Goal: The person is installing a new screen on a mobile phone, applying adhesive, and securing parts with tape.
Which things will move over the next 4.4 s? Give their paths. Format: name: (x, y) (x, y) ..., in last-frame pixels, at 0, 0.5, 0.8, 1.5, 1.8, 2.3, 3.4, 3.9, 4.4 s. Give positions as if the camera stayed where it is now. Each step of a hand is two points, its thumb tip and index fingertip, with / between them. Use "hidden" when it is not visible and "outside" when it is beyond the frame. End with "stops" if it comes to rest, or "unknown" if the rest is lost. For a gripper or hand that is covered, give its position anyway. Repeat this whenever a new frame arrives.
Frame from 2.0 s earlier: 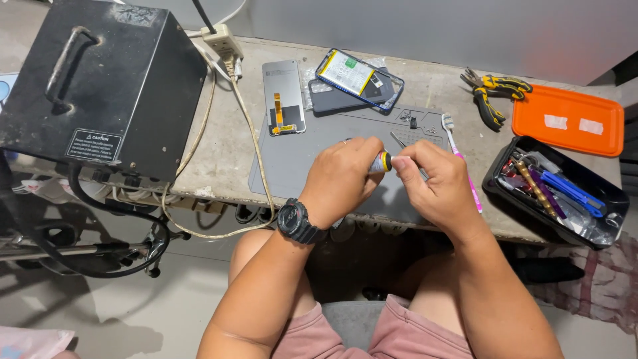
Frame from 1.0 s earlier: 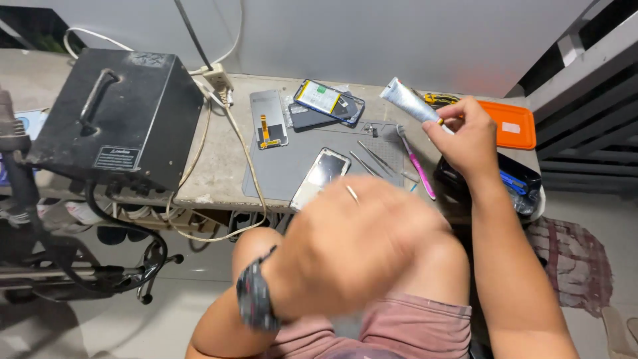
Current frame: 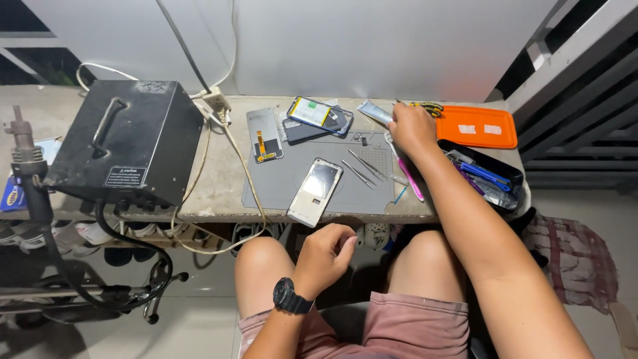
left hand: (353, 239)/(354, 238) (348, 237)/(344, 249) (349, 238)/(350, 241) outside/(529, 336) outside outside unknown
right hand: (392, 124)/(399, 122) (380, 164)/(378, 162) (384, 189)/(379, 186) (502, 325)/(467, 292) outside outside unknown

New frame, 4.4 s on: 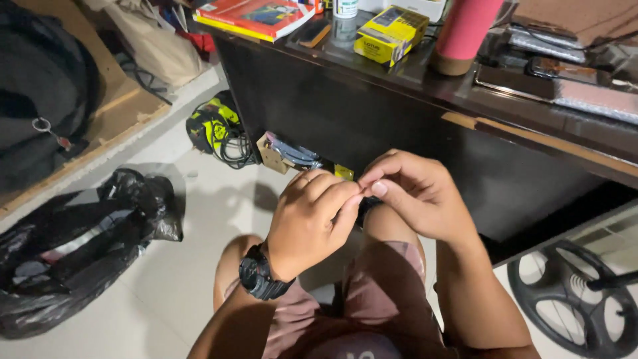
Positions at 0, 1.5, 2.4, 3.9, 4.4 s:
left hand: (359, 194)/(361, 191) outside outside outside outside
right hand: (368, 187)/(361, 186) outside outside outside outside

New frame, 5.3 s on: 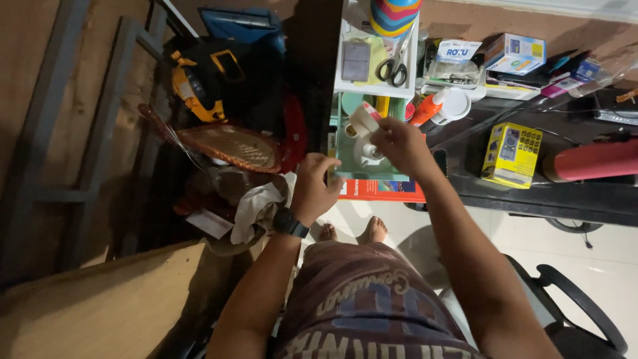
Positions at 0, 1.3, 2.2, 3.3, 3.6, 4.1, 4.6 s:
masking tape roll: (364, 121) (355, 153) (391, 149) (374, 192) (364, 259) outside outside
mint green plastic drawer: (367, 138) (369, 133) (368, 135) (370, 108) (370, 108) hidden hidden
gray office chair: (518, 311) (518, 311) (518, 311) (518, 311) (518, 311) (518, 311) outside
left hand: (343, 178)/(338, 165) (340, 145)/(344, 154) (368, 178)/(368, 174) (354, 188)/(367, 182) (344, 265)/(345, 243) outside (453, 355)/(455, 354)
right hand: (376, 140)/(370, 128) (371, 155)/(366, 139) (389, 166)/(400, 160) (387, 204)/(389, 193) (386, 279)/(374, 269) outside outside

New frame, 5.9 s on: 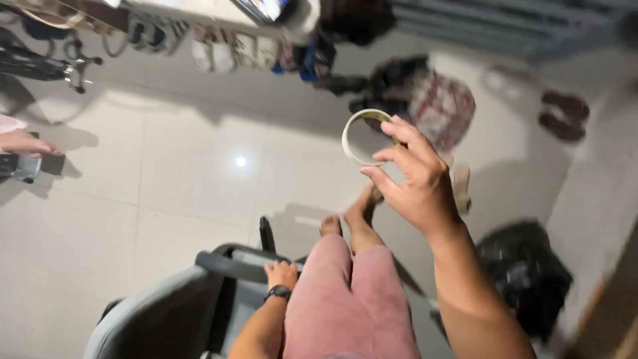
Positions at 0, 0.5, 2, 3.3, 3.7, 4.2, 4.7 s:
masking tape roll: (370, 138) (267, 19) (187, 17) outside outside outside outside
gray office chair: (204, 314) (179, 278) (246, 129) (246, 129) (246, 129) (246, 129) hidden
left hand: (290, 263)/(292, 267) (215, 217)/(207, 222) (161, 69)/(151, 52) outside outside outside outside
right hand: (360, 168)/(377, 163) (253, 34)/(261, 23) (171, 38)/(182, 36) outside outside outside outside

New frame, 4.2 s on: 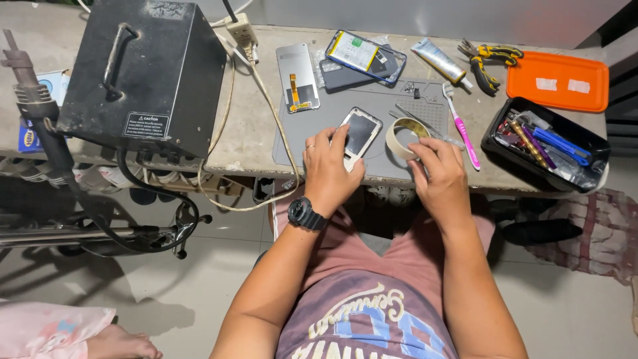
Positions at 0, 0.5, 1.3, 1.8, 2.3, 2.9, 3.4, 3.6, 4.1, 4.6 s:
white phone frame with black panel: (354, 139) (342, 131) stops
blue phone frame with battery: (365, 57) (365, 57) (362, 56) (362, 54) (358, 55) (363, 50) (358, 36) (362, 28) (310, 36) (305, 46)
left hand: (359, 164)/(345, 128) (341, 155)/(336, 121) (343, 156)/(337, 122) (343, 151)/(335, 120) (343, 99)/(339, 83) (352, 106)/(350, 91) (352, 104)/(350, 90) (353, 103)/(351, 88) (352, 107)/(349, 94) (350, 114)/(346, 99)
right hand: (410, 160)/(411, 147) (404, 123)/(404, 110) (376, 80)/(378, 79) (377, 71)/(384, 72) (367, 70)/(369, 62) (364, 69)/(365, 68) (376, 40)/(371, 40) (383, 28)/(374, 27) (331, 33)/(319, 28) (312, 57)/(306, 54)

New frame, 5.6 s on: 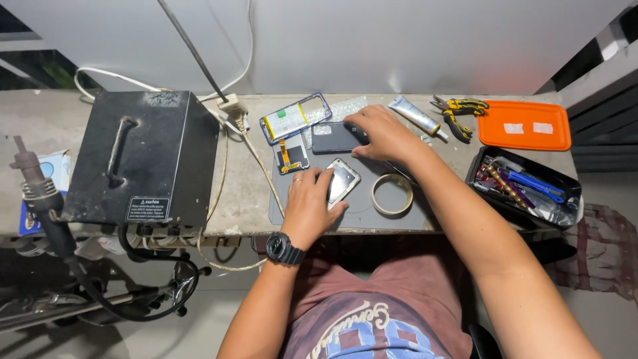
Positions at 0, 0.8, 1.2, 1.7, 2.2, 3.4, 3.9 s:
masking tape roll: (392, 194) (392, 194) (392, 194) (391, 195) (403, 198) (445, 216) (449, 208)
white phone frame with black panel: (334, 186) (281, 175) (303, 156) (303, 156) (299, 162) stops
dark gray phone back cover: (340, 137) (327, 202) (335, 200) (340, 193) (347, 186) (358, 190) (354, 188)
left hand: (344, 206)/(331, 171) (293, 189)/(270, 162) (316, 170)/(294, 146) (320, 171)/(301, 149) (349, 209)/(336, 181) (347, 211)/(353, 186) (341, 208)/(349, 184)
right hand: (354, 156)/(347, 122) (354, 204)/(326, 175) (360, 199)/(340, 171) (385, 218)/(385, 211) (421, 186)/(419, 182) (435, 232)/(446, 235) (433, 223)/(443, 216)

